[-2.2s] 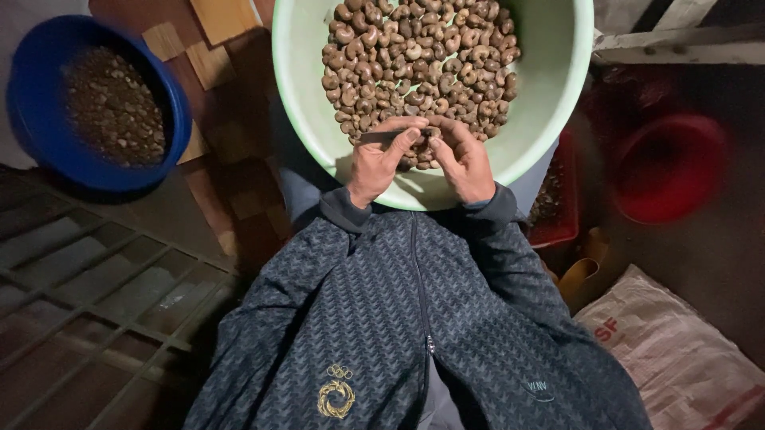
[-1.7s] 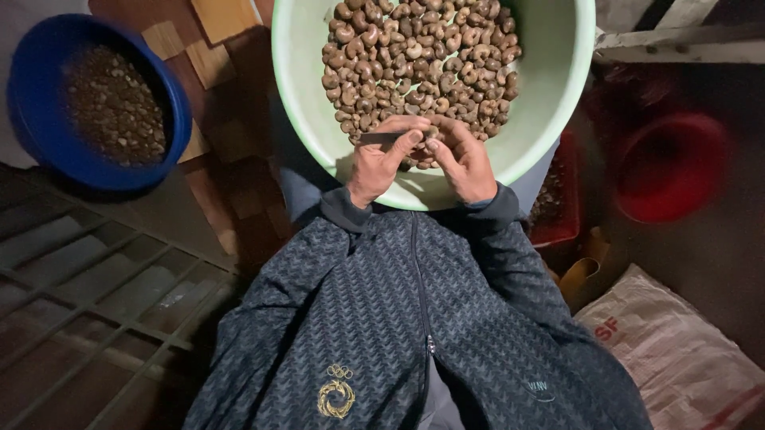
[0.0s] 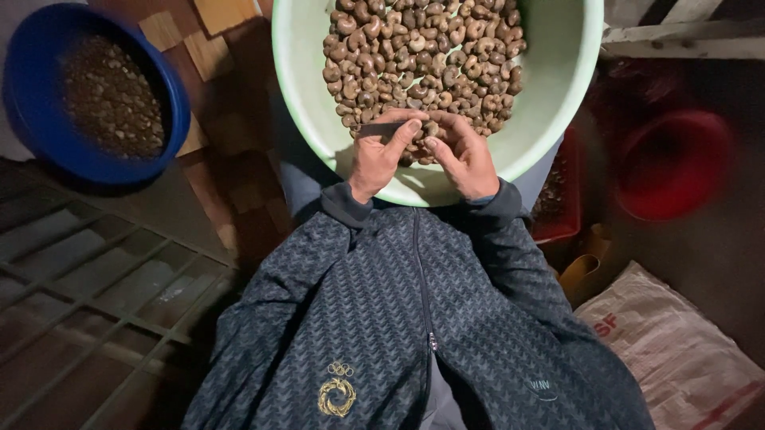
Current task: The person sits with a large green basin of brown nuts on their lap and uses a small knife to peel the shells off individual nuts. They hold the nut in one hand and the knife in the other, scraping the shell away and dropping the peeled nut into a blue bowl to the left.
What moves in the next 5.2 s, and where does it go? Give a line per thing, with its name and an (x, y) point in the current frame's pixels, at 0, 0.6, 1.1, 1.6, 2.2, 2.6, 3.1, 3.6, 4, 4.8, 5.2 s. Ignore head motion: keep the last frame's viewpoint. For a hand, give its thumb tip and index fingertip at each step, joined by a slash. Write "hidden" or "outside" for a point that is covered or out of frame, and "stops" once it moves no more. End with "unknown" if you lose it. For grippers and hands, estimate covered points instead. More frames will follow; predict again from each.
right hand: (427, 142)/(426, 114) (428, 141)/(428, 114) (429, 140)/(427, 114) (430, 140)/(430, 112) (428, 141)/(428, 113) (428, 140)/(429, 112) (431, 136)/(432, 111) (429, 138)/(431, 108) (429, 138)/(429, 110) (546, 285)/(555, 289) (555, 299)/(565, 290)

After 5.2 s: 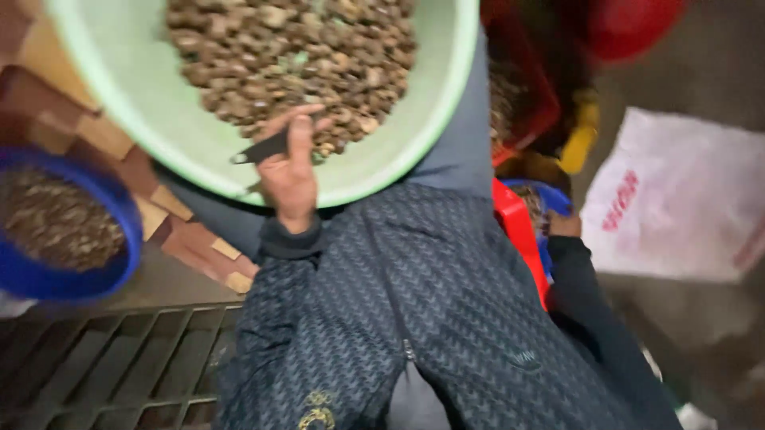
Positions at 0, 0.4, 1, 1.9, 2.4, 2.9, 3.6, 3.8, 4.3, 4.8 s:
small black knife: (275, 145) (257, 161) (259, 160) (260, 157) (239, 168) (273, 165) (262, 161) (266, 160) (260, 166) (260, 159)
brown cashew nut: hidden hidden hidden hidden (287, 86) (319, 115) (306, 117) (308, 115) (313, 103) (318, 100)
left hand: (305, 119)/(310, 113) (284, 149)/(282, 119) (273, 138)/(278, 117) (278, 137)/(281, 116) (255, 143)/(253, 115) (296, 141)/(304, 117) (282, 134)/(284, 110) (286, 134)/(289, 112) (276, 140)/(279, 117) (273, 131)/(274, 108)
right hand: (554, 195)/(561, 182) (487, 43)/(484, 20) outside (307, 15)/outside (292, 101)/(290, 76) (315, 125)/(314, 104) (309, 131)/(305, 108) (309, 126)/(306, 105) (316, 106)/(320, 96) (325, 105)/(325, 95)

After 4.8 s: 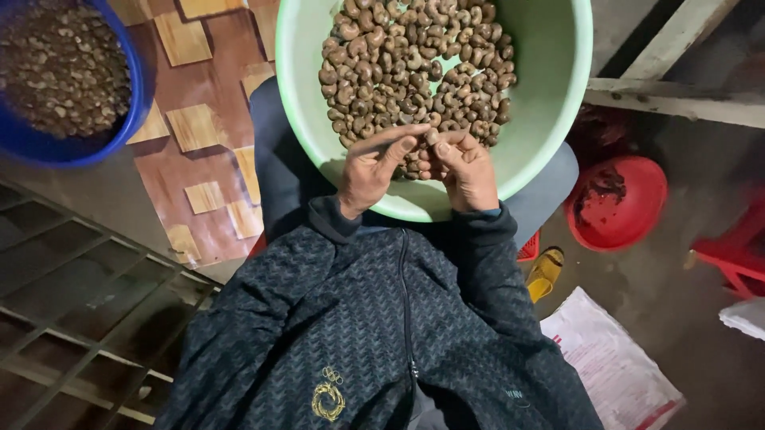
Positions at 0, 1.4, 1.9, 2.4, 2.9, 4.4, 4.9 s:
left hand: (409, 136)/(423, 122) (418, 143)/(435, 131) (418, 143)/(432, 132) (424, 148)/(434, 135) (420, 146)/(431, 131) stops
right hand: (437, 144)/(436, 138) (446, 140)/(443, 126) (438, 145)/(439, 125) (431, 150)/(437, 126) stops

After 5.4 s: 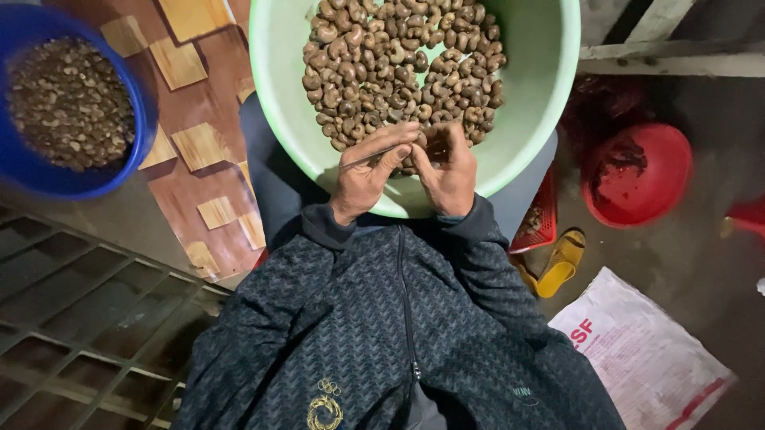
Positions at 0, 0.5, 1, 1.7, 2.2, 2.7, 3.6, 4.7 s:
small black knife: (374, 156) (367, 154) (365, 148) (365, 149) (351, 141) (334, 161) (331, 138) (375, 152)
brown cashew nut: hidden hidden hidden hidden hidden hidden (401, 97) (419, 138)
left hand: (407, 148)/(416, 134) (398, 147)/(410, 133) (392, 140)/(406, 130) (394, 143)/(401, 131) (383, 133)/(391, 119) (363, 136)/(371, 121) (357, 122)/(369, 112) (405, 142)/(418, 134)
right hand: (413, 143)/(426, 131) (406, 149)/(423, 131) (415, 145)/(434, 129) (524, 297)/(533, 303) (571, 215)/(589, 205) (422, 44)/(422, 22) (404, 101)/(395, 90) (421, 148)/(413, 124)

